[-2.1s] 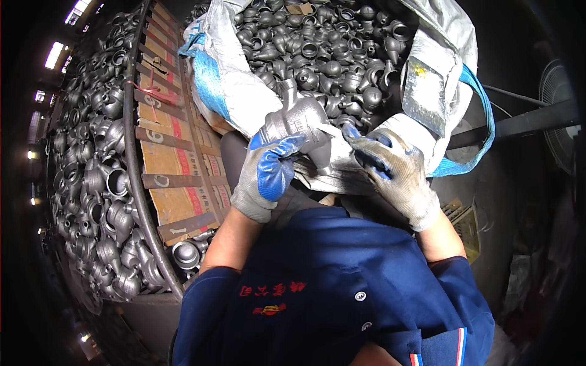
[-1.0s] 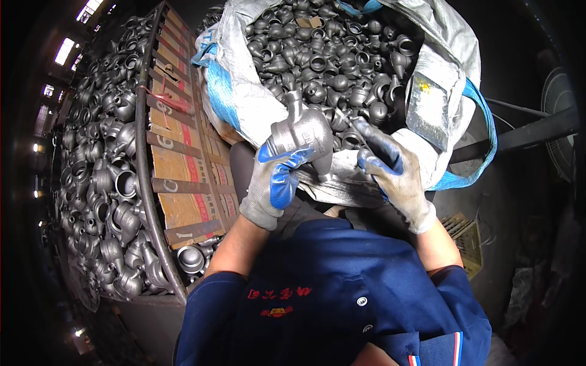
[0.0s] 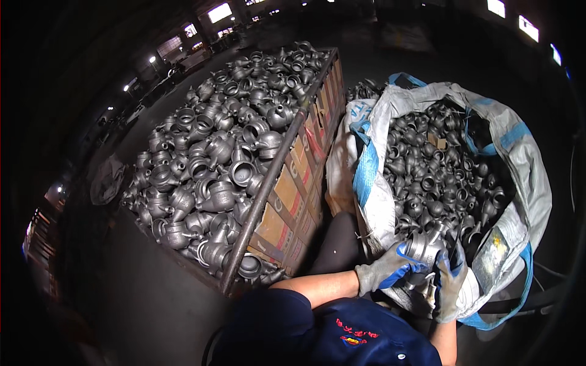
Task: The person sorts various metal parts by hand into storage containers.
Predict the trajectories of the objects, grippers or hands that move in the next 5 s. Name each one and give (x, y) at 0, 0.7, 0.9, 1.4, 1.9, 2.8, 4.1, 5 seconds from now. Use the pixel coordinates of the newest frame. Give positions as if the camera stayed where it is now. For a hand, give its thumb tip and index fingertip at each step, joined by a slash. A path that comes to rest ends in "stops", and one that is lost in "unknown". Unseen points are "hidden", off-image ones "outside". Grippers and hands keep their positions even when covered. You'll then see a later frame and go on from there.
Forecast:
grey cast metal valve body: (424, 249) (427, 263) (423, 271) (428, 253) (445, 249) (424, 247) (427, 249) (435, 242)
thin metal scraper blade: (451, 252) (466, 249) (468, 248) (475, 243) (485, 246) (462, 247) (461, 251) hidden
left hand: (426, 256)/(434, 253) (426, 259)/(439, 250) (425, 266)/(443, 262) (435, 262)/(439, 236) (415, 246)/(425, 237) (403, 220)/(410, 218) (406, 211)/(419, 217) (417, 220)/(422, 210)
right hand: (442, 257)/(453, 238) (459, 250)/(461, 231) (456, 254)/(457, 237) (453, 255)/(458, 245) (474, 253)/(471, 246) (448, 256)/(447, 248) (432, 275)/(448, 256) (452, 260)/(440, 269)

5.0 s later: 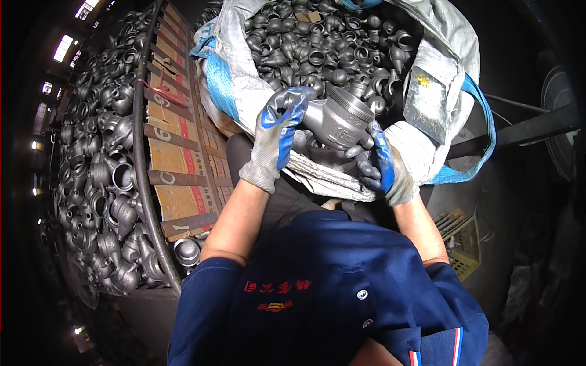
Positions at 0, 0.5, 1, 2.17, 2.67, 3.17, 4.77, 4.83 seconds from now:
grey cast metal valve body: (341, 119) (221, 62) hidden hidden hidden hidden hidden hidden
grey cast metal valve body: hidden hidden hidden hidden hidden hidden (358, 85) (387, 100)
thin metal scraper blade: hidden hidden hidden (444, 100) (442, 98) (443, 96) (403, 154) (413, 149)
left hand: (298, 107)/(301, 92) (190, 47)/(189, 46) (72, 151)/(62, 151) (402, 124)/(392, 96) (400, 126)/(391, 99) (401, 124)/(396, 98) (377, 112)/(374, 109) (386, 114)/(383, 111)
right hand: (376, 128)/(368, 145) (355, 152)/(341, 148) (359, 145)/(348, 132) (452, 111)/(448, 107) (451, 109)/(450, 107) (452, 106)/(450, 103) (413, 166)/(398, 156) (415, 162)/(402, 151)

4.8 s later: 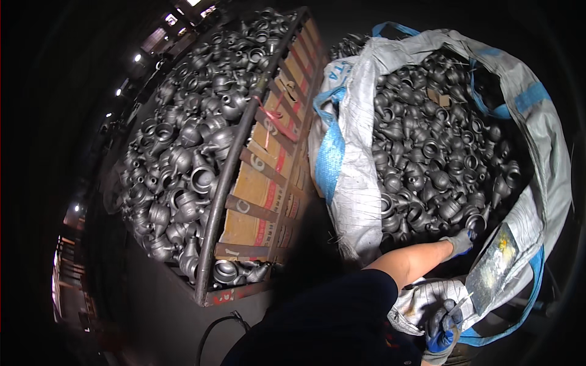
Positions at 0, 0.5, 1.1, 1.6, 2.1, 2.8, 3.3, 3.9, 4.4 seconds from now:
grey cast metal valve body: (473, 229) (437, 241) (405, 243) (412, 256) (412, 246) (400, 242) (399, 241) (395, 255) (403, 261)
thin metal scraper blade: (457, 307) (471, 291) (462, 250) (470, 271) (452, 287) (428, 286) (430, 292) (436, 290) (450, 288)
left hand: (465, 241)/(464, 237) (452, 245)/(448, 236) (397, 225)/(411, 209) (402, 235)/(414, 209) (399, 213)/(427, 226) (388, 201)/(412, 208) (394, 208)/(408, 211) (397, 215)/(420, 192) (403, 240)/(429, 203)
right hand: (450, 319)/(448, 302) (476, 290)/(477, 273) (433, 269)/(440, 251) (438, 270)/(442, 257) (420, 289)/(428, 273) (404, 294)/(404, 279) (390, 294)/(414, 273) (403, 294)/(421, 274) (415, 294)/(430, 275)

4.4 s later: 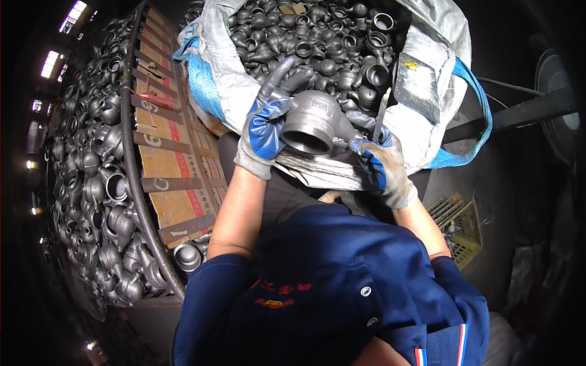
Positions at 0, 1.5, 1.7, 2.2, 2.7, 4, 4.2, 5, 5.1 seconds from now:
grey cast metal valve body: (313, 123) (324, 105) (327, 106) (329, 107) (330, 112) (319, 111) (304, 93) hidden hidden
thin metal scraper blade: (380, 116) (387, 109) (389, 108) (385, 108) (381, 109) (379, 105) (385, 108) (384, 114) (369, 109)
left hand: (290, 100)/(293, 62) (293, 107)/(290, 74) (293, 122)/(291, 75) (296, 123)/(292, 70) (304, 119)/(302, 68) (287, 99)/(296, 94) (267, 73)/(273, 70) (55, 148)/(62, 138) (55, 150)/(60, 143)
right hand: (353, 144)/(353, 120) (372, 124)/(362, 112) (369, 127)/(363, 115) (374, 127)/(365, 124) (378, 123)/(361, 133) (376, 125)/(358, 113) (375, 122)/(356, 121) (365, 138)/(355, 129) (357, 135)/(342, 127)

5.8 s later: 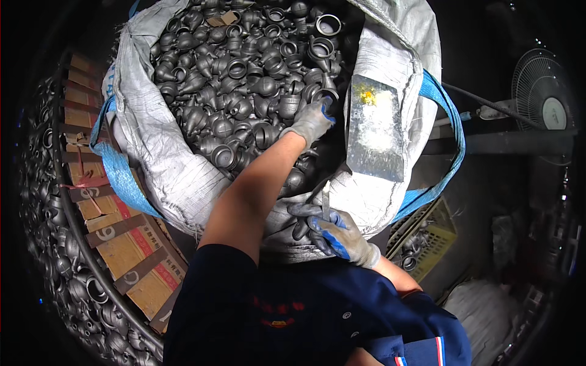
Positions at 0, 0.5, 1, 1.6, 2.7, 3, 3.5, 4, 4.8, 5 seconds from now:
grey cast metal valve body: hidden (301, 125) (252, 198) (258, 192) (268, 197) (268, 195) (261, 211) (260, 207) (268, 219) (258, 220)
thin metal scraper blade: (326, 203) (325, 196) (320, 163) (330, 168) (336, 172) (337, 169) (338, 192) (338, 194) (315, 234) (343, 228)
left hand: (330, 118)/(329, 102) (293, 112)/(297, 112) (211, 195)/(218, 177) (215, 199)/(218, 172) (223, 215)/(212, 174) (224, 212)/(213, 176) (219, 196)/(220, 175) (215, 187)/(227, 176) (232, 202)/(278, 195) (222, 205)/(263, 183)
right hand: (313, 223)/(298, 213) (315, 215)/(296, 205) (309, 187)/(294, 180) (303, 193)/(299, 177) (326, 189)/(306, 180) (326, 188)/(307, 190) (321, 211)/(306, 206) (311, 218)/(303, 196) (286, 264)/(269, 241) (310, 255)/(289, 230)

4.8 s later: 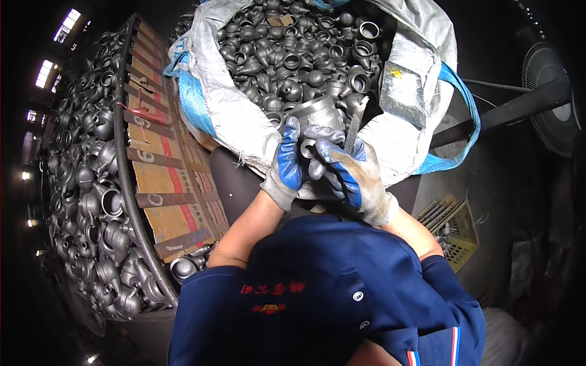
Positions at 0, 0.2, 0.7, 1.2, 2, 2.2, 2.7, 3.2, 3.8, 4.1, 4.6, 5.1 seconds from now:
grey cast metal valve body: (316, 126) (307, 126) (297, 132) (302, 135) (304, 135) (304, 135) (305, 136) (304, 136) (304, 134) (304, 134) (306, 135) (309, 138)
thin metal scraper blade: (354, 126) (376, 121) (328, 122) (331, 126) (331, 131) (329, 131) (326, 130) (327, 132) (334, 135) (331, 132) (330, 137) (353, 105)
left hand: (287, 117)/(324, 123) (278, 117)/(312, 114) (259, 120)/(302, 114) (270, 120)/(304, 117) (280, 119)/(304, 115) (282, 122)/(301, 116) (286, 128)/(298, 120) (283, 130)/(291, 118) (286, 128)/(292, 116) (284, 129)/(295, 120) (286, 130)/(293, 119) (287, 124)/(308, 118)
right hand: (328, 149)/(314, 138) (349, 140)/(333, 128) (351, 149)/(344, 125) (353, 149)/(345, 126) (358, 154)/(347, 134) (354, 154)/(346, 133) (350, 161)/(338, 135) (356, 157)/(342, 130) (360, 148)/(346, 131) (352, 157)/(344, 136) (356, 157)/(344, 137) (342, 140)/(351, 102)

